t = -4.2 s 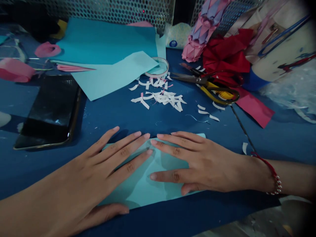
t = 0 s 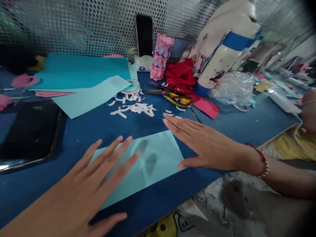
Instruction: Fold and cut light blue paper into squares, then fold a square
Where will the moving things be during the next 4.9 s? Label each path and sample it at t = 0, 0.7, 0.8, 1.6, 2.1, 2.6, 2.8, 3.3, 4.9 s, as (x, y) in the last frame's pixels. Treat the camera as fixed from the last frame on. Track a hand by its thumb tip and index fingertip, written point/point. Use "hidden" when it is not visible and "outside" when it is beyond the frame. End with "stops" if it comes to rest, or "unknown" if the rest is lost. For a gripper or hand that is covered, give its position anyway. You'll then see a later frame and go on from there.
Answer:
light blue paper sheet: (141, 165) (128, 166) (129, 168) (128, 132) (129, 128) (135, 158) (131, 162) (135, 173) (130, 180)
left hand: (122, 195)/(139, 159) (98, 165)/(120, 162) (97, 161)/(119, 157) (80, 116)/(75, 109) (80, 120)/(87, 116) unknown
right hand: (175, 168)/(161, 123) (147, 184)/(135, 144) (145, 178)/(133, 143) (164, 117)/(163, 116) (168, 116)/(162, 118) (164, 129)/(162, 129) (170, 126)/(157, 131) (156, 147)/(136, 140) (185, 194)/(161, 174)

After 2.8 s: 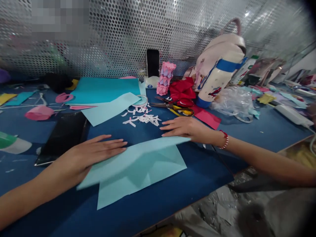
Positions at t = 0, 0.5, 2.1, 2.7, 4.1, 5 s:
light blue paper sheet: (138, 165) (141, 174) (137, 180) (143, 187) (127, 155) (126, 152)
yellow utility knife: (181, 110) (181, 110) (181, 110) (181, 110) (187, 116) (188, 123)
left hand: (106, 155)/(125, 151) (91, 176)/(127, 159) unknown
right hand: (173, 134)/(161, 139) (160, 151)/(144, 145) (186, 197)/(164, 177) (178, 105)/(181, 100) (190, 118)/(188, 124) (197, 133)/(183, 125)

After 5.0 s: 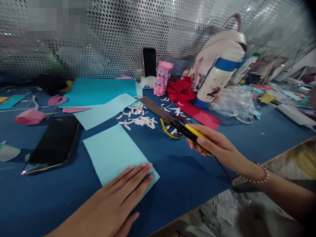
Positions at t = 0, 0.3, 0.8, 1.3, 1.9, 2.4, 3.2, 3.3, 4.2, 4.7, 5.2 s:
light blue paper sheet: (118, 158) (117, 159) (123, 168) (120, 168) (120, 162) (117, 163) (123, 168) (123, 168) (119, 164) (120, 159) (121, 159)
yellow utility knife: (184, 128) (204, 183) (212, 201) (191, 158) (193, 175) (193, 175) (193, 175) (193, 175) (193, 175) (192, 153) (195, 150)
left hand: (130, 202)/(158, 179) (134, 197)/(151, 170) (126, 176)/(145, 156) (116, 234)/(128, 196) outside/(128, 214) outside/(130, 218) outside/(129, 218) outside/(129, 218) (118, 205)/(144, 189) (130, 182)/(155, 175) (144, 192)/(164, 176)
right hand: (193, 139)/(179, 129) (216, 186)/(196, 168) (225, 201)/(204, 184) (194, 170)/(183, 152) outside/(133, 199) (148, 202)/(124, 187) (95, 164)/(83, 145) (94, 163)/(82, 143) (90, 141)/(79, 129) (185, 157)/(191, 144) (202, 156)/(199, 148)

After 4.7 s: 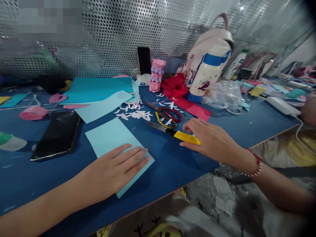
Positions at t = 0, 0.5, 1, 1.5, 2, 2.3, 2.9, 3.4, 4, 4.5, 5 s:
yellow utility knife: (180, 136) (184, 134) (203, 168) (200, 166) (195, 177) (185, 183) (183, 184) (178, 178) (174, 174) (171, 170) (172, 163)
left hand: (127, 166)/(150, 159) (140, 173)/(158, 159) (139, 178)/(153, 152) (138, 174)/(153, 152) (139, 172)/(149, 146) (140, 171)/(149, 145) (140, 173)/(149, 146) (139, 173)/(148, 146) (139, 173)/(148, 147) (139, 174)/(147, 146) (133, 180)/(144, 154)
right hand: (177, 143)/(182, 132) (192, 141)/(190, 135) (217, 172)/(209, 165) (216, 171)/(207, 163) (213, 183)/(198, 173) (202, 194)/(185, 182) (201, 194)/(181, 182) (194, 188)/(177, 176) (189, 183)/(173, 172) (186, 178)/(171, 167) (187, 170)/(173, 163)

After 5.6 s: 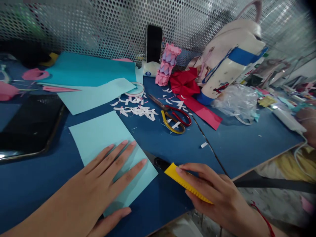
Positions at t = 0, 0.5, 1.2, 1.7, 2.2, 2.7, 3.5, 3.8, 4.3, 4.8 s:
yellow utility knife: (178, 175) (172, 168) (166, 160) (163, 156) (162, 156) (163, 155) (159, 150) (157, 149) (154, 144) (155, 144)
left hand: (127, 193)/(147, 164) (124, 195)/(145, 165) (126, 199)/(145, 165) (129, 189)/(144, 162) (124, 170)/(135, 138) (124, 176)/(137, 143) (125, 180)/(139, 148) (125, 179)/(138, 148) (126, 183)/(139, 148) (117, 158)/(128, 127)
right hand: (194, 182)/(177, 173) (189, 175)/(172, 167) (181, 167)/(165, 157) (177, 162)/(164, 156) (175, 162)/(162, 154) (177, 162)/(163, 155) (172, 155)/(160, 147) (169, 150)/(158, 144) (166, 145)/(156, 140) (167, 146)/(155, 140)

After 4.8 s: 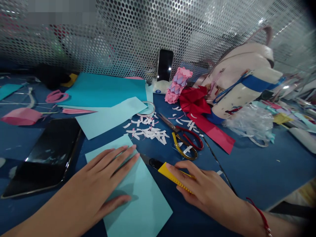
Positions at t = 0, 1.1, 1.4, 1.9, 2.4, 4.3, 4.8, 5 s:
light blue paper sheet: (129, 186) (129, 188) (129, 188) (129, 188) (129, 188) (127, 191) (134, 213) (136, 195)
yellow utility knife: (169, 173) (160, 162) (158, 159) (155, 153) (152, 149) (170, 124) (178, 144) (178, 144)
left hand: (131, 190)/(143, 156) (129, 191)/(147, 167) (129, 191)/(147, 166) (129, 191)/(147, 166) (129, 190)/(146, 167) outside/(141, 232) (126, 189)/(134, 153) (124, 173)/(129, 166)
right hand: (183, 178)/(169, 168) (172, 167)/(160, 156) (169, 164)/(159, 153) (164, 160)/(155, 147) (161, 156)/(151, 143) (177, 128)/(170, 119) (126, 190)/(156, 180) (128, 168)/(149, 164)

